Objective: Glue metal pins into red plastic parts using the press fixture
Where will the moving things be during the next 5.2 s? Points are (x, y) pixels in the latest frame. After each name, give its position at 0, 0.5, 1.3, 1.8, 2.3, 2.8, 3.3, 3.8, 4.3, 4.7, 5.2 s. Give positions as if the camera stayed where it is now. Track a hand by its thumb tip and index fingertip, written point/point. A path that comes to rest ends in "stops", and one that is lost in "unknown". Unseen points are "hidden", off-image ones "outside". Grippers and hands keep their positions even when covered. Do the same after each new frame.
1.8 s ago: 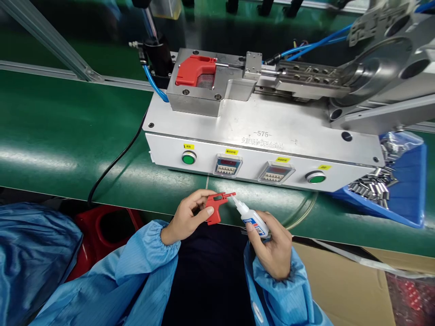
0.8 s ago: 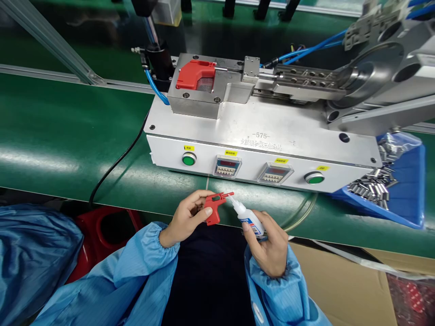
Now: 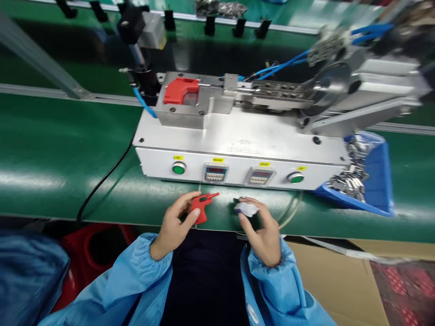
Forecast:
red plastic part: (179, 90) (179, 90) (179, 90) (179, 90) (179, 90) (197, 11) (245, 129) stops
red plastic part: (200, 206) (191, 210) (199, 209) (200, 203) (199, 201) (196, 202) (185, 185) (208, 151) (200, 79) (200, 80) (193, 80)
metal pin: hidden (355, 189) (428, 158) (214, 74) (205, 69) hidden hidden hidden hidden hidden hidden
left hand: (196, 207)/(197, 194) (193, 207)/(191, 195) (200, 206)/(202, 196) (196, 200)/(203, 190) (192, 197)/(202, 190) (189, 202)/(195, 192) (179, 187)/(184, 171) (198, 150)/(205, 139) (186, 77)/(188, 74) (180, 75)/(185, 76) (177, 85)/(179, 90)
right hand: (238, 211)/(238, 204) (345, 191)/(337, 190) outside/(415, 155) (218, 71)/(209, 75) (207, 72)/(199, 76) (216, 18)/(209, 28) (200, 179)/(193, 160) (223, 168)/(214, 148) (280, 185)/(274, 169) (273, 183)/(266, 170) (281, 187)/(272, 173)

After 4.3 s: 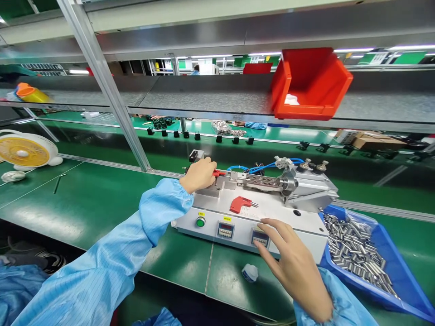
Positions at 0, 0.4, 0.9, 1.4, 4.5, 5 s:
red plastic part: (217, 173) (217, 174) (214, 175) (204, 180) stops
left hand: (210, 174)/(211, 172) (208, 173)/(210, 172) (207, 178)/(207, 179) (197, 219)/(202, 220) unknown
right hand: (259, 237)/(256, 227) (257, 237)/(253, 228) (261, 240)/(256, 230) (288, 242)/(288, 238) unknown

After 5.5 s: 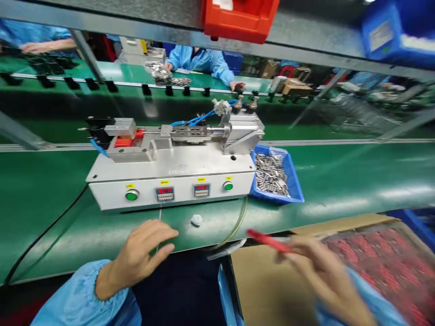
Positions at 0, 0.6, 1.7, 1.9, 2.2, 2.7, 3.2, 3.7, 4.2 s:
white glue bottle: (196, 220) (196, 220) (187, 225) (187, 225) (187, 223) (186, 223) (187, 219) (196, 214) (196, 214)
left hand: (169, 240)/(176, 234) (158, 227)/(162, 231) (158, 223)/(161, 225) (158, 223)/(162, 223) (159, 224)/(163, 223) (154, 221)/(159, 227) (151, 219)/(156, 226) (154, 231)/(156, 232) (154, 232)/(158, 231)

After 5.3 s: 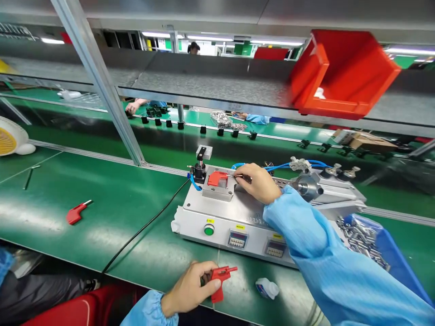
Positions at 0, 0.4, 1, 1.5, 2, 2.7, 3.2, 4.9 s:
red plastic part: (217, 178) (217, 178) (217, 178) (215, 177) (245, 194) (248, 206) stops
red plastic part: (219, 282) (219, 283) (221, 284) (220, 283) (220, 280) (195, 274) (187, 228) (213, 177)
left hand: (219, 278)/(217, 282) (218, 282)/(215, 284) (217, 281)/(218, 285) (217, 283)/(218, 284) (218, 279)/(220, 274) (199, 276)/(200, 259) (194, 234)/(194, 216) (204, 228)/(206, 229)
right hand: (237, 174)/(232, 176) (236, 173)/(233, 176) (233, 174)/(229, 176) (223, 174)/(219, 176) (251, 189)/(250, 189) (231, 175)/(230, 180) (237, 177)/(230, 179) (308, 251)/(305, 247)

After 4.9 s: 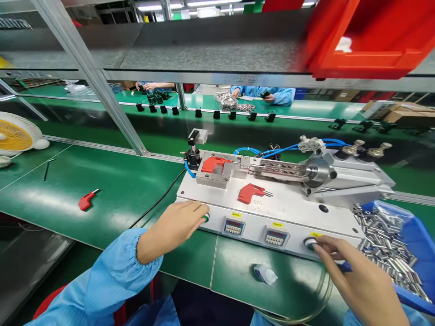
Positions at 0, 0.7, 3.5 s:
red plastic part: (250, 192) hidden (173, 233)
left hand: (201, 215)/(204, 215) (252, 190)/(256, 191) (169, 234)/(187, 228)
right hand: (315, 242)/(313, 237) (309, 253)/(320, 239) unknown

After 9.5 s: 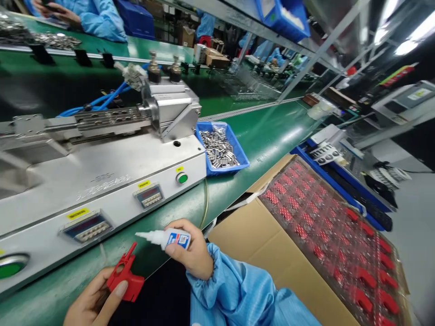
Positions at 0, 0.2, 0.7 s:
white glue bottle: (170, 239) (182, 226) (166, 235)
red plastic part: (126, 277) (129, 265) (124, 261)
left hand: (130, 273)/(128, 272) (127, 263)/(129, 269) (122, 263)/(126, 264)
right hand: (165, 246)/(167, 233) (173, 231)/(174, 222) (153, 238)/(158, 229)

